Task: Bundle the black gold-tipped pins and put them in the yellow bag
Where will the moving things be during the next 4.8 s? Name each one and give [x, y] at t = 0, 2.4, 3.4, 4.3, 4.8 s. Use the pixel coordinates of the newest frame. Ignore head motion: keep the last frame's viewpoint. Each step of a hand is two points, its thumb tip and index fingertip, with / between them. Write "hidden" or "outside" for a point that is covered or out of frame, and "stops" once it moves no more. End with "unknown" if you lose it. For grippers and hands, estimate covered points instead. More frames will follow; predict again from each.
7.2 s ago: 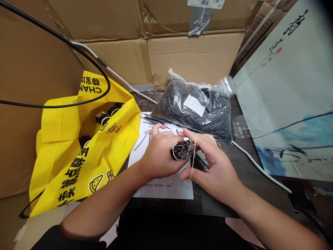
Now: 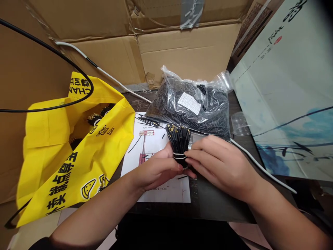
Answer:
bundle of black gold-tipped pins: [179, 144] hidden [160, 149] [161, 153] [160, 153]
white rubber band: [180, 156] hidden hidden [158, 175] [157, 169]
left hand: [185, 170]/[190, 146] [168, 143]/[170, 129] [172, 153]/[171, 137] [171, 185]/[170, 182] [164, 180]/[163, 183]
right hand: [192, 160]/[188, 156] [139, 144]/[138, 128] [146, 138]/[134, 123] [169, 170]/[167, 125] [165, 165]/[160, 132]

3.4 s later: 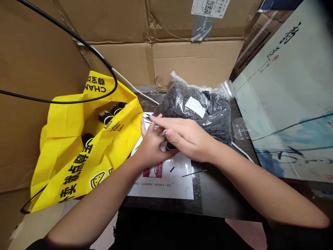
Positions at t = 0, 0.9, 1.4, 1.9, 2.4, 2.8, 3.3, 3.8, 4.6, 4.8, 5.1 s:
white rubber band: hidden [169, 167] [170, 162] [170, 159] [169, 158] [169, 159] [170, 157] [172, 162] [171, 161] stops
left hand: [178, 151]/[178, 136] [182, 175]/[180, 175] [177, 170]/[174, 175] [171, 162]/[170, 175] [178, 164]/[176, 174] [179, 165]/[177, 174] [179, 164]/[175, 175] [182, 171]/[177, 176] [182, 167]/[177, 171] [181, 165]/[177, 169] [179, 164]/[176, 168]
right hand: [164, 132]/[150, 120] [181, 162]/[182, 123] [177, 158]/[174, 129] [177, 152]/[175, 128] [181, 155]/[181, 136] [185, 149]/[181, 142] [184, 152]/[180, 144] [182, 151]/[182, 138] [185, 145]/[184, 140] [182, 149]/[184, 137] [182, 150]/[184, 134]

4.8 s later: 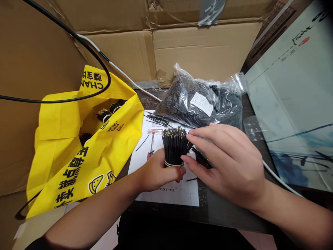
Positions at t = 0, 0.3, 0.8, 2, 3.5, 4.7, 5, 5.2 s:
bundle of black gold-tipped pins: [175, 149] [174, 147] [175, 147] [176, 147] [170, 152] [171, 161] [171, 157] [172, 157]
white rubber band: [174, 165] [173, 164] [173, 164] [173, 163] [169, 173] [164, 180] [165, 173] [166, 171]
left hand: [185, 171]/[182, 175] [184, 170]/[180, 175] [184, 168]/[180, 170] [185, 166]/[179, 169] [171, 187]/[177, 174] [170, 168]/[168, 187] [172, 160]/[168, 183] [168, 148]/[171, 181]
right hand: [188, 154]/[190, 141] [187, 155]/[190, 137] [188, 154]/[191, 138] [192, 150]/[189, 145] [191, 160]/[189, 118] [191, 162]/[177, 135] [183, 166]/[177, 128] [178, 167]/[172, 116]

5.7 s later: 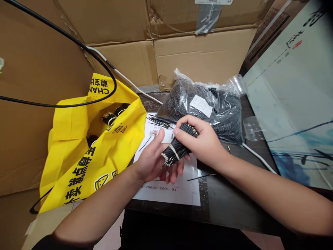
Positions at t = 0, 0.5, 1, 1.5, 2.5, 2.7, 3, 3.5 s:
bundle of black gold-tipped pins: [178, 145] [175, 148] [180, 141] [183, 144] [179, 167] [179, 160] [177, 132] [172, 124]
white rubber band: [174, 151] [169, 153] [176, 156] [177, 159] [179, 165] [187, 155] [184, 133] [177, 125]
left hand: [160, 129]/[185, 159] [129, 132]/[162, 127] [169, 146]/[174, 140] [181, 159]/[178, 161] [172, 152]/[171, 156] [170, 147]/[172, 148] [178, 151]/[177, 149] [167, 136]/[169, 133]
right hand: [174, 130]/[178, 132] [177, 131]/[178, 134] [172, 133]/[172, 134] [175, 138]/[175, 141] [175, 149]/[176, 154] [180, 138]/[180, 143] [181, 121]/[184, 127] [177, 115]/[181, 121]

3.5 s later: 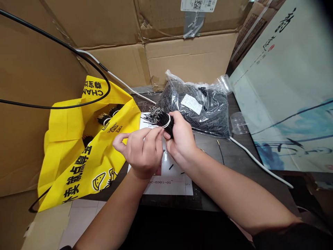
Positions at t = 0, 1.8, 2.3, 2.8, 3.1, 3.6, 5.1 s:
bundle of black gold-tipped pins: [164, 122] [166, 121] [174, 131] [185, 139] [181, 134] [168, 135] [161, 138]
white rubber band: [168, 122] [172, 125] [172, 136] [170, 139] [169, 140] [167, 143] [159, 150]
left hand: [160, 132]/[161, 129] [166, 134]/[169, 134] unknown
right hand: [169, 113]/[172, 119] [169, 113]/[174, 119] [174, 120]/[172, 124] [176, 137]/[164, 110] [168, 133]/[158, 114] [175, 131]/[170, 121] [180, 133]/[175, 131]

